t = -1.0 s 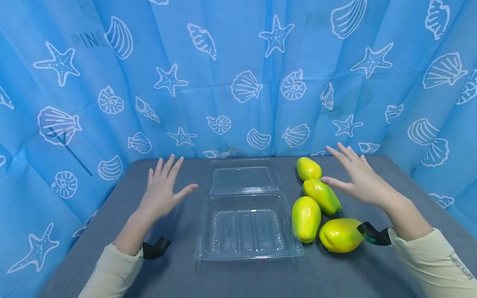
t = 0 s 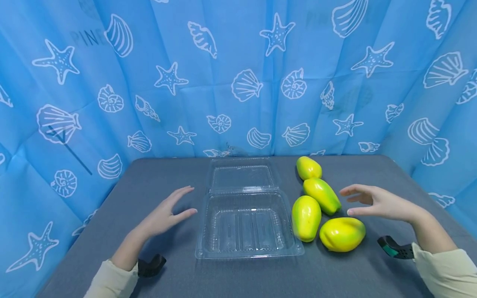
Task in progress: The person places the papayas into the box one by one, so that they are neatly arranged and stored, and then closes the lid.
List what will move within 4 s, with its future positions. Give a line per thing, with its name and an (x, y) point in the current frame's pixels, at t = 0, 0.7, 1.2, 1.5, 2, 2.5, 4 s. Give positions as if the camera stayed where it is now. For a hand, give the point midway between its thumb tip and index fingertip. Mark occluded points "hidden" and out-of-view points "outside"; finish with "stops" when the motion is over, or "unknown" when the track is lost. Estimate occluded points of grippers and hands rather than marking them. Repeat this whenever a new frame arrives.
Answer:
yellow-green papaya: (342, 234) (342, 234) (342, 234) (342, 235) (341, 236) (341, 234) (339, 217)
left hand: (199, 198) (212, 214) (214, 220) (214, 220) unknown
right hand: (349, 201) (353, 214) (353, 220) (352, 223) (352, 227) (352, 225) (346, 205)

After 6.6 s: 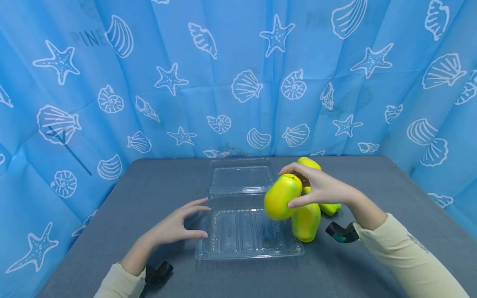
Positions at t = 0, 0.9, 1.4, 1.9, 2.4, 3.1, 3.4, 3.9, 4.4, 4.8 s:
yellow-green papaya: (283, 197) (265, 198) (256, 199) (249, 199) (244, 202) (235, 206) (234, 207) (231, 208) (228, 207) (225, 207)
right hand: (290, 190) (268, 192) (258, 191) (251, 193) (245, 195) (235, 200) (233, 201) (229, 201) (226, 201) (224, 201)

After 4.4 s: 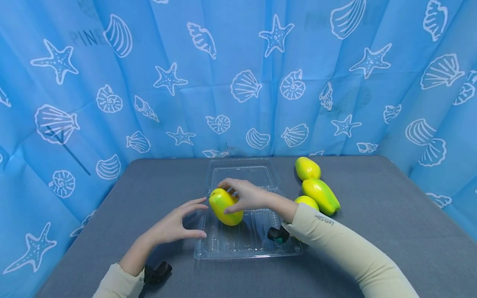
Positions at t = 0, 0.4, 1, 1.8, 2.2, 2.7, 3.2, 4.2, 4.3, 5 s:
yellow-green papaya: (306, 204) (306, 204) (306, 204) (306, 204) (306, 204) (306, 204) (306, 204) (306, 204) (306, 204) (306, 221)
right hand: (225, 201) (223, 201) (222, 201) (227, 197) (244, 193) (273, 190) (301, 196) (308, 214) (308, 215) (307, 218)

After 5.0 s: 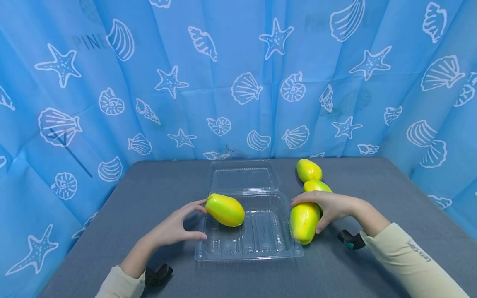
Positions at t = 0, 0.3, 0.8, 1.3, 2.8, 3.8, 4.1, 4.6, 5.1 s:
yellow-green papaya: (305, 222) (306, 222) (308, 218) (310, 214) (297, 206) (282, 206) (275, 209) (266, 211) (257, 213)
right hand: (308, 220) (310, 220) (314, 217) (317, 213) (306, 203) (291, 202) (284, 203) (274, 206) (263, 209)

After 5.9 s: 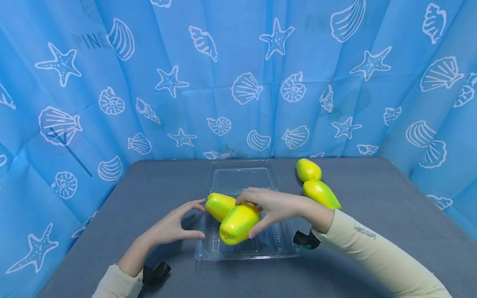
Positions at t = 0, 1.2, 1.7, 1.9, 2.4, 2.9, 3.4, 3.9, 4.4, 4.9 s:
yellow-green papaya: (240, 223) (228, 233) (227, 237) stops
right hand: (247, 220) (234, 229) (234, 231) (234, 231) (233, 233) (234, 232) (240, 222) (261, 206) (285, 194) (308, 182)

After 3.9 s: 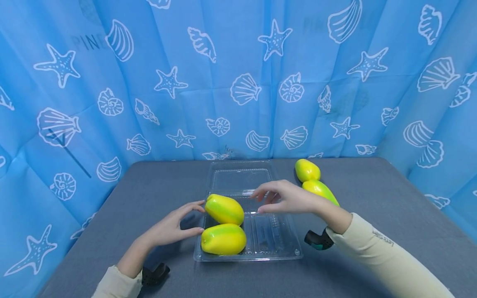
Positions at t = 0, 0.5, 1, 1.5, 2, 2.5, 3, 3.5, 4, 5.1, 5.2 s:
yellow-green papaya: (320, 194) (320, 194) (320, 194) (320, 194) (320, 194) (321, 198) (320, 197) (319, 189) (317, 184) (307, 181) (307, 182)
right hand: (260, 206) (284, 194) (307, 182) (322, 179) (327, 187) (326, 194) (325, 193) (326, 188) (324, 182) (317, 180) (316, 180)

